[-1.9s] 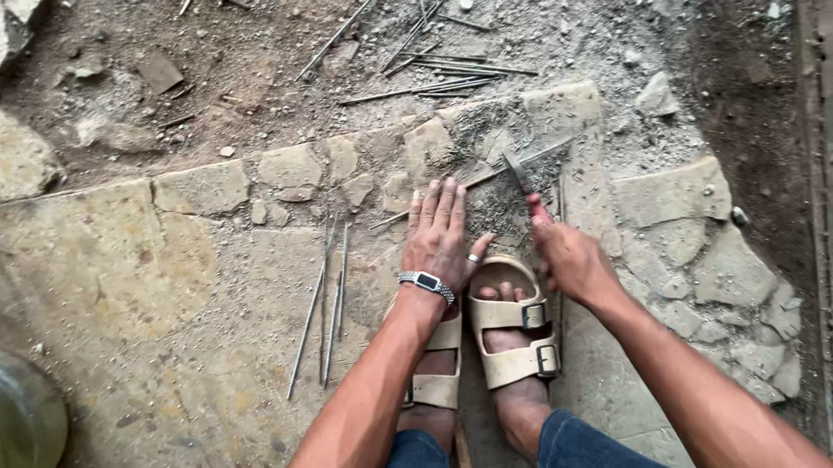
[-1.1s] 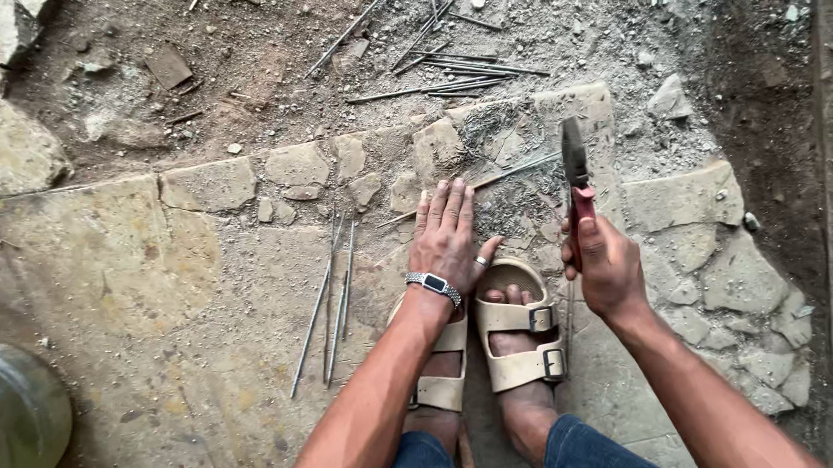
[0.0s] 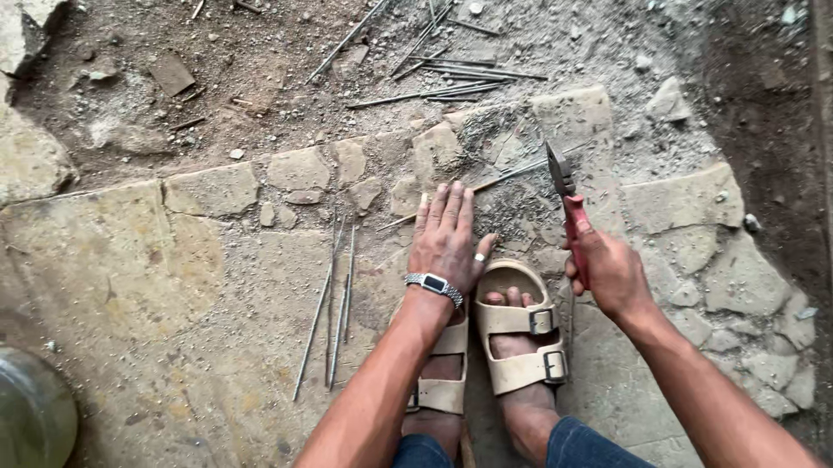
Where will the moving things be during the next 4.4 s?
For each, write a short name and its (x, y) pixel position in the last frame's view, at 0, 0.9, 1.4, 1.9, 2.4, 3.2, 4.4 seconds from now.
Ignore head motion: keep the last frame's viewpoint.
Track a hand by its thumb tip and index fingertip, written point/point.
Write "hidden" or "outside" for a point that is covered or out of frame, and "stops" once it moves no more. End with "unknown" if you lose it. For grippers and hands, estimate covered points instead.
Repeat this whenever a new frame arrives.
red-handled pliers: (573, 205) (563, 223) (584, 211) (574, 215) (569, 217) (554, 202) (557, 195)
thin metal rod: (484, 185) (481, 185) (471, 187) stops
left hand: (488, 234)/(460, 187) (479, 187)/(486, 174) (466, 180)/(474, 173) (466, 193)/(478, 181) (457, 190)/(467, 179) (452, 193)/(466, 178) (460, 186)/(465, 177)
right hand: (580, 221)/(558, 250) (582, 241)/(559, 273) (603, 233)/(567, 258) (594, 236)/(561, 261) (588, 239)/(557, 263) (562, 221)/(542, 245) (570, 222)/(548, 241)

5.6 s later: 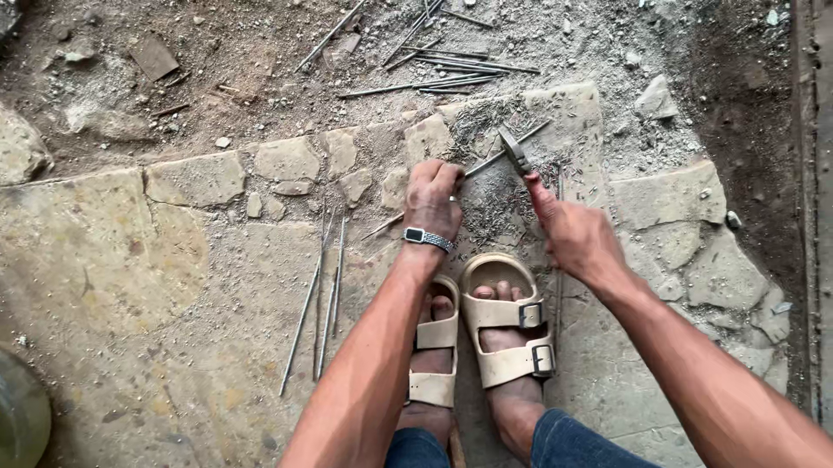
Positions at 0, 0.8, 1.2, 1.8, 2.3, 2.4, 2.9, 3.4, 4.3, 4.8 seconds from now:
red-handled pliers: (532, 181) (536, 192) (506, 197) (512, 185) (566, 173) (531, 180) (536, 187) (542, 173) (524, 194) (528, 188)
right hand: (551, 193)/(551, 242) (547, 208)/(539, 242) (528, 214)/(538, 254) (536, 201)/(549, 245) (583, 189)/(546, 212) (552, 204)/(540, 232) (550, 199)/(543, 244) (568, 195)/(550, 235) (540, 204)/(539, 235) (550, 200)/(551, 251)

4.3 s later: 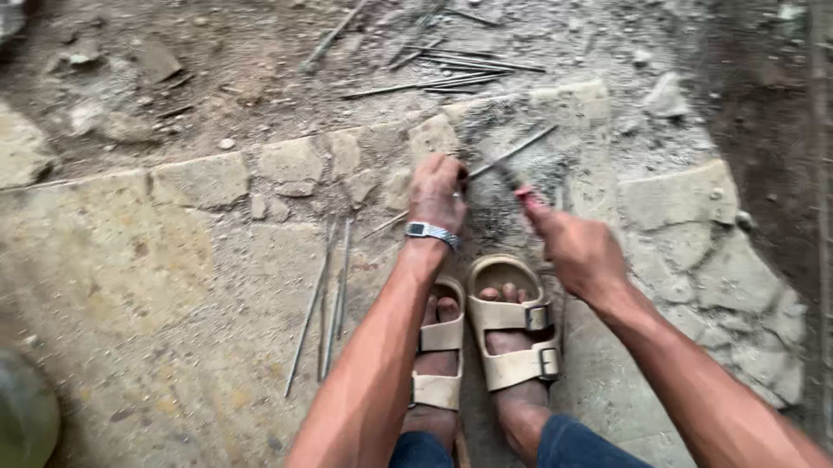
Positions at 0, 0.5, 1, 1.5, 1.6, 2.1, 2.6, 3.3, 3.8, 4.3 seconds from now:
red-handled pliers: (523, 194) (527, 188) (535, 186) (581, 208) (598, 199) (598, 186) (584, 196) (570, 175) (624, 163) (559, 183)
thin metal rod: (459, 182) (456, 175) (464, 179) (469, 172) (468, 160) (465, 163) (467, 161) (480, 162) (472, 167) (467, 168)
left hand: (460, 178)/(465, 170) (460, 177)/(464, 170) (458, 181)/(459, 175) (476, 167)/(468, 168) (480, 147)/(470, 146) (469, 159)/(464, 155) (481, 208)/(433, 161) (491, 222)/(450, 162) (483, 224)/(444, 167) (481, 220)/(437, 168)
right hand: (539, 205)/(538, 235) (549, 201)/(550, 251) (555, 199)/(546, 244) (608, 221)/(574, 257) (625, 215)/(584, 248) (630, 203)/(582, 237) (596, 218)/(567, 247) (580, 202)/(574, 239) (614, 186)/(584, 208) (570, 205)/(556, 245)

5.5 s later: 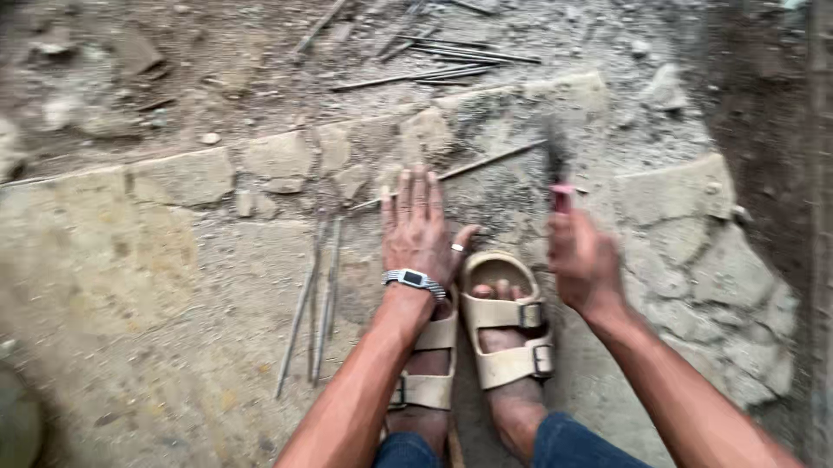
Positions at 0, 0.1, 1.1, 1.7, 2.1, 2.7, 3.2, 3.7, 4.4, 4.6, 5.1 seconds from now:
red-handled pliers: (561, 192) (552, 190) (553, 197) (546, 202) (574, 193) (544, 206) (567, 195) (553, 196) (573, 193) (533, 200) (576, 198)
thin metal rod: (450, 175) (460, 175) (463, 177) (464, 178) (475, 175) (466, 174) (464, 172) (480, 169) (484, 171) (472, 170) (475, 172)
left hand: (477, 231)/(430, 175) (476, 232)/(430, 175) (492, 233)/(440, 174) (497, 235)/(444, 177) (498, 235)/(441, 176) (497, 232)/(441, 173) (495, 231)/(441, 175) (497, 232)/(448, 171) stops
right hand: (566, 214)/(557, 230) (560, 217)/(551, 248) (559, 217)/(554, 257) (563, 227)/(556, 266) (575, 209)/(558, 248) (554, 222)/(545, 260) (572, 212)/(555, 235) (559, 219)/(542, 245) (568, 213)/(551, 238) (552, 224)/(545, 260) (575, 214)/(545, 223)

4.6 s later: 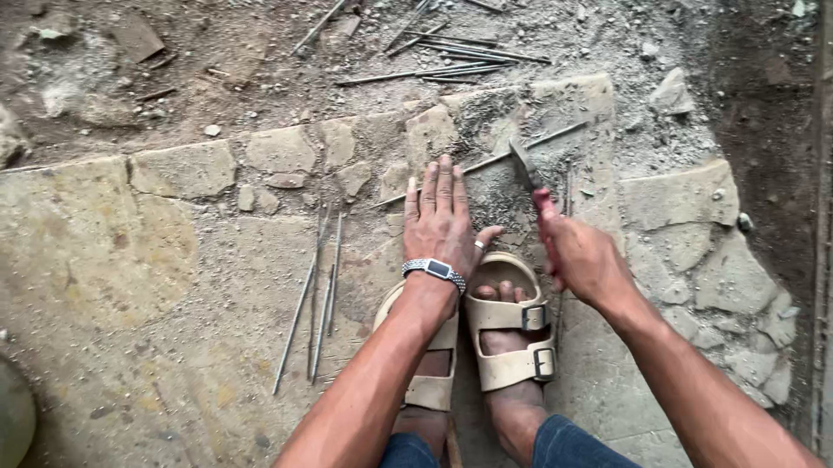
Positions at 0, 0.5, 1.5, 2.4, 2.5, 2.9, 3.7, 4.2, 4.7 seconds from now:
red-handled pliers: (540, 196) (586, 194) (580, 184) (569, 186) (577, 186) (536, 199) (556, 193) (531, 195) (557, 187)
thin metal rod: (479, 165) (482, 167) (487, 170) (495, 164) (494, 165) (487, 167) (493, 167) (485, 167) (496, 165)
right hand: (560, 220)/(549, 256) (585, 209)/(552, 219) (582, 204)/(552, 212) (576, 207)/(551, 234) (583, 205)/(552, 220) (553, 218)/(553, 267) (555, 214)/(545, 236) (547, 211)/(544, 258) (556, 207)/(542, 233)

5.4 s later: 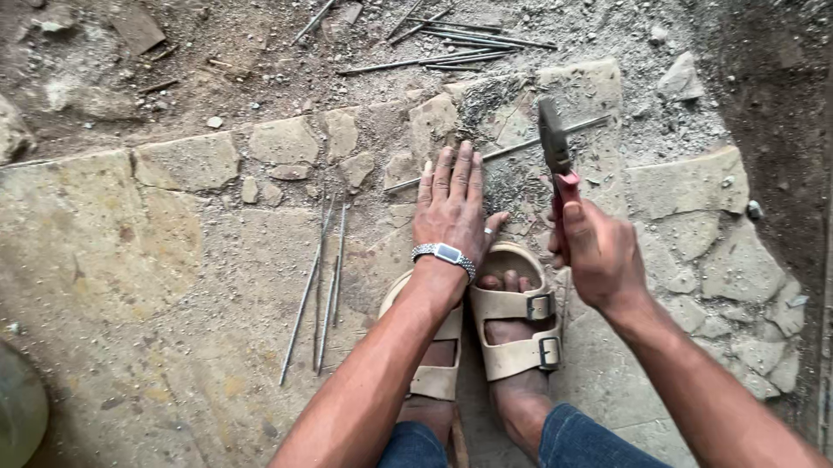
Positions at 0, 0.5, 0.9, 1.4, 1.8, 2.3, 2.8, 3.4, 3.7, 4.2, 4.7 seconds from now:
red-handled pliers: (564, 181) (533, 186) (545, 179) (528, 185) (519, 188) (551, 185) (519, 202) (554, 179) (550, 175) (569, 177) (528, 192)
left hand: (501, 216)/(471, 152) (518, 219)/(475, 151) (519, 223)/(468, 146) (515, 221)/(465, 149) stops
right hand: (566, 197)/(543, 216) (551, 203)/(548, 249) (545, 201)/(545, 236) (543, 204)/(537, 229) (537, 209)/(543, 237) (556, 202)/(546, 230) (536, 214)/(553, 252) (577, 199)/(548, 224) (574, 200)/(547, 224) (585, 201)/(549, 220) (543, 207)/(543, 241)

